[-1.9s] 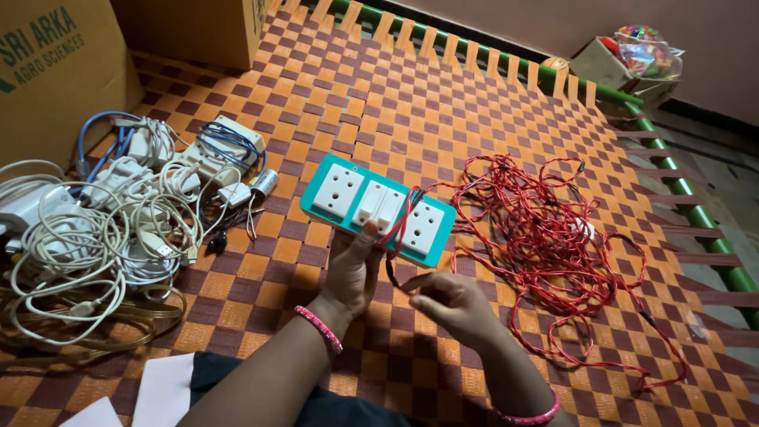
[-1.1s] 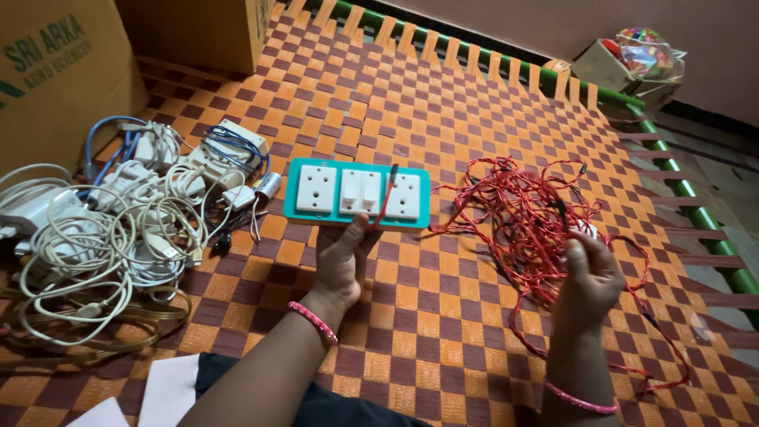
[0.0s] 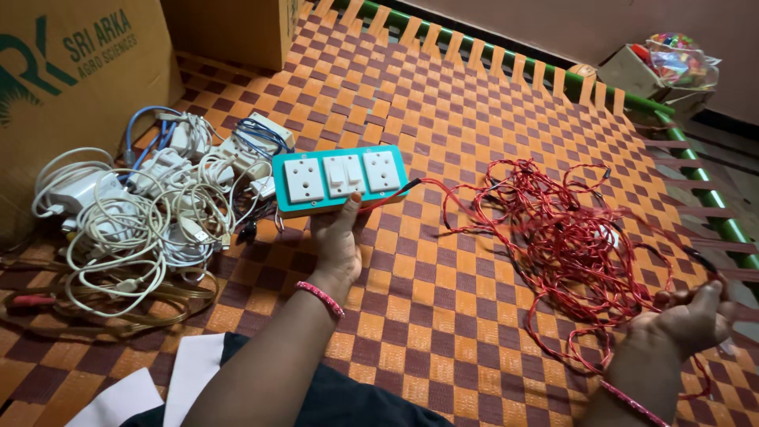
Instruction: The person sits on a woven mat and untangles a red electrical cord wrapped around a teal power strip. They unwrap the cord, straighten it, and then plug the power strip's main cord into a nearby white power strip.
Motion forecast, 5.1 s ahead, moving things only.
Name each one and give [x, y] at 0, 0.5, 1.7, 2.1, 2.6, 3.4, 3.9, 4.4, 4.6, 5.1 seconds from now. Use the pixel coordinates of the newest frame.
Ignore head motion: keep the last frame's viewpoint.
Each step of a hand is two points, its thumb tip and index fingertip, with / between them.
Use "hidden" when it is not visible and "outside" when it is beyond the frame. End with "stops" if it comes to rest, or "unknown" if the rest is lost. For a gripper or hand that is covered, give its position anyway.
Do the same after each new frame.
teal power strip: [340, 179] [367, 179] [368, 175] [365, 197] [366, 203] [350, 182] stops
left hand: [358, 196]/[342, 184] [384, 210]/[373, 189] [378, 209]/[376, 197] [375, 217]/[383, 215] [390, 233]/[388, 231] [396, 236]/[389, 219] [385, 228]/[386, 214] [406, 239]/[401, 223] [420, 248]/[426, 235] [408, 230]/[410, 226]
right hand: [714, 282]/[710, 281] [616, 261]/[616, 228] [451, 284]/[454, 278] [442, 283]/[442, 275] [442, 273]/[439, 258] [432, 290]/[420, 277] [437, 274]/[427, 267] [438, 271]/[427, 265] [442, 272]/[435, 264] [435, 278]/[430, 265]

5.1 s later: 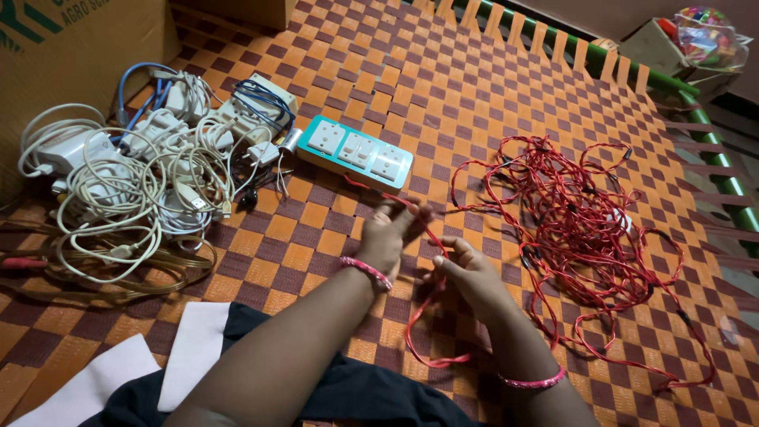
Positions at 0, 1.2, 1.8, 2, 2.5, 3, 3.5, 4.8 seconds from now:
left hand: [413, 206]/[416, 202] [430, 220]/[437, 216] [408, 198]/[413, 196] [403, 192]/[408, 189] [432, 215]/[439, 222] [432, 218]/[439, 203] [421, 205]/[425, 200] [408, 193]/[417, 179]
right hand: [439, 257]/[434, 244] [463, 245]/[454, 238] [444, 266]/[441, 232] [439, 276]/[437, 235] [452, 261]/[443, 237] [451, 274]/[447, 235] [456, 270]/[439, 253] [475, 249]/[452, 247]

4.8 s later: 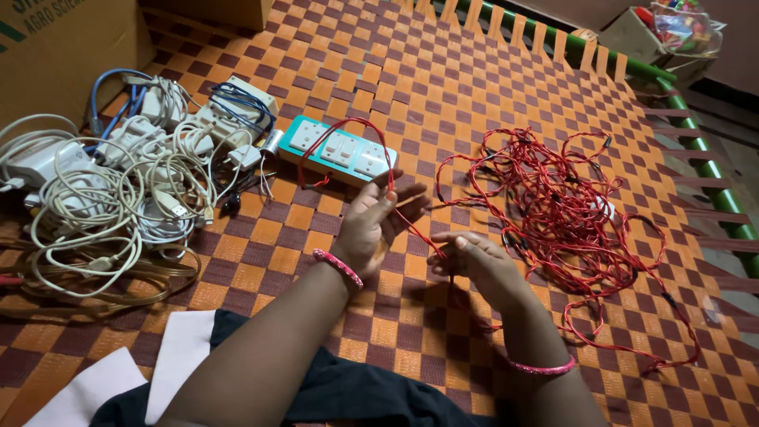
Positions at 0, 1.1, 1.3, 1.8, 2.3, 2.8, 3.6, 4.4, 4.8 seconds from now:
left hand: [390, 189]/[399, 175] [440, 240]/[446, 213] [437, 240]/[443, 234] [409, 201]/[412, 204] [427, 223]/[427, 221] [419, 217]/[427, 222] [398, 197]/[404, 204] [421, 216]/[428, 220] [407, 212]/[414, 206]
right hand: [460, 242]/[437, 241] [449, 247]/[436, 243] [437, 262]/[424, 252] [437, 256]/[426, 249] [431, 259]/[422, 248] [433, 257]/[425, 255] [439, 254]/[438, 244] [446, 246]/[446, 236] [458, 241]/[457, 233]

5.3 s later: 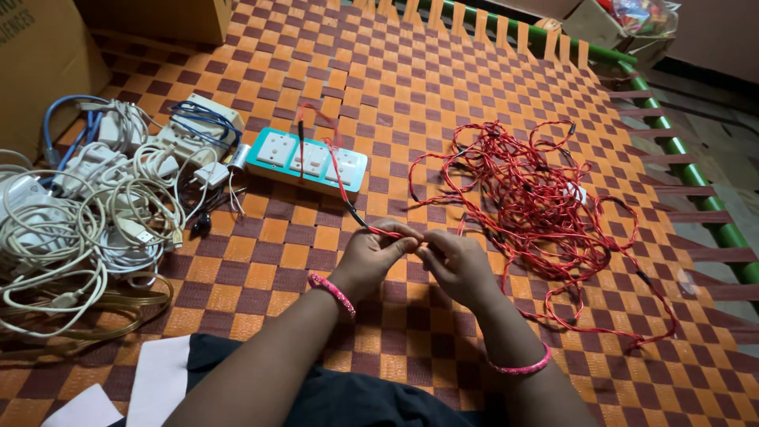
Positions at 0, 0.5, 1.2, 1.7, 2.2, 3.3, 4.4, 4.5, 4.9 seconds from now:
left hand: [413, 240]/[418, 240] [409, 239]/[412, 238] [381, 210]/[390, 209] [404, 226]/[413, 220] [398, 220]/[405, 218] [379, 209]/[393, 209] [351, 192]/[377, 202] [344, 190]/[372, 199] [378, 208]/[386, 200]
right hand: [417, 249]/[418, 244] [417, 246]/[417, 246] [432, 249]/[421, 240] [423, 241]/[421, 246] [429, 236]/[425, 240] [427, 246]/[421, 235] [432, 240]/[431, 230] [428, 246]/[429, 234] [435, 237]/[432, 229]

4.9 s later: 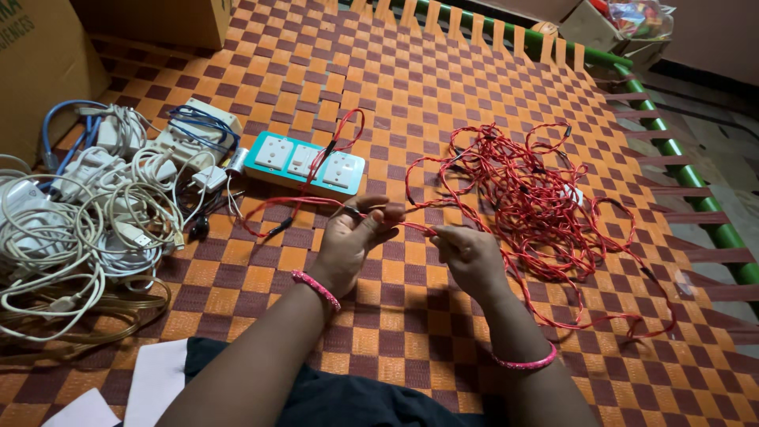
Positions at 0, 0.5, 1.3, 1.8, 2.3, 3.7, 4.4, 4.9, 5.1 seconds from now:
left hand: [377, 210]/[385, 202] [393, 221]/[401, 216] [383, 215]/[389, 215] [398, 228]/[408, 224] [383, 219]/[389, 208] [386, 219]/[394, 214] [368, 200]/[385, 208] [386, 215]/[396, 219] [392, 222]/[400, 227]
right hand: [435, 239]/[431, 231] [422, 246]/[420, 237] [425, 247]/[425, 234] [423, 248]/[419, 243] [425, 247]/[424, 246] [430, 252]/[418, 242] [415, 261]/[411, 245] [403, 262]/[398, 254] [404, 259]/[399, 257]

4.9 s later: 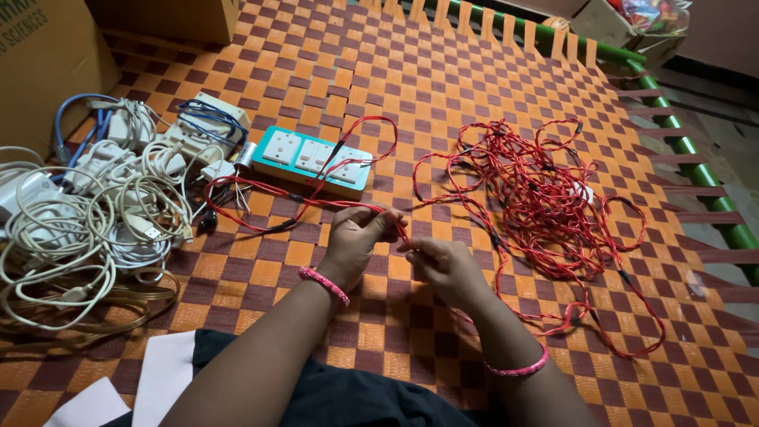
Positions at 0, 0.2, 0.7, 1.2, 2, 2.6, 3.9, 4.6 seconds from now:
left hand: [391, 211]/[401, 215] [397, 218]/[405, 223] [371, 195]/[382, 194] [340, 178]/[350, 183] [402, 233]/[409, 218] [401, 234]/[408, 214] [392, 214]/[401, 216] [376, 201]/[386, 204]
right hand: [408, 259]/[403, 250] [409, 256]/[404, 253] [433, 256]/[413, 236] [423, 254]/[417, 241] [423, 255]/[419, 240] [432, 248]/[424, 238] [439, 242]/[427, 232] [427, 251]/[423, 233]

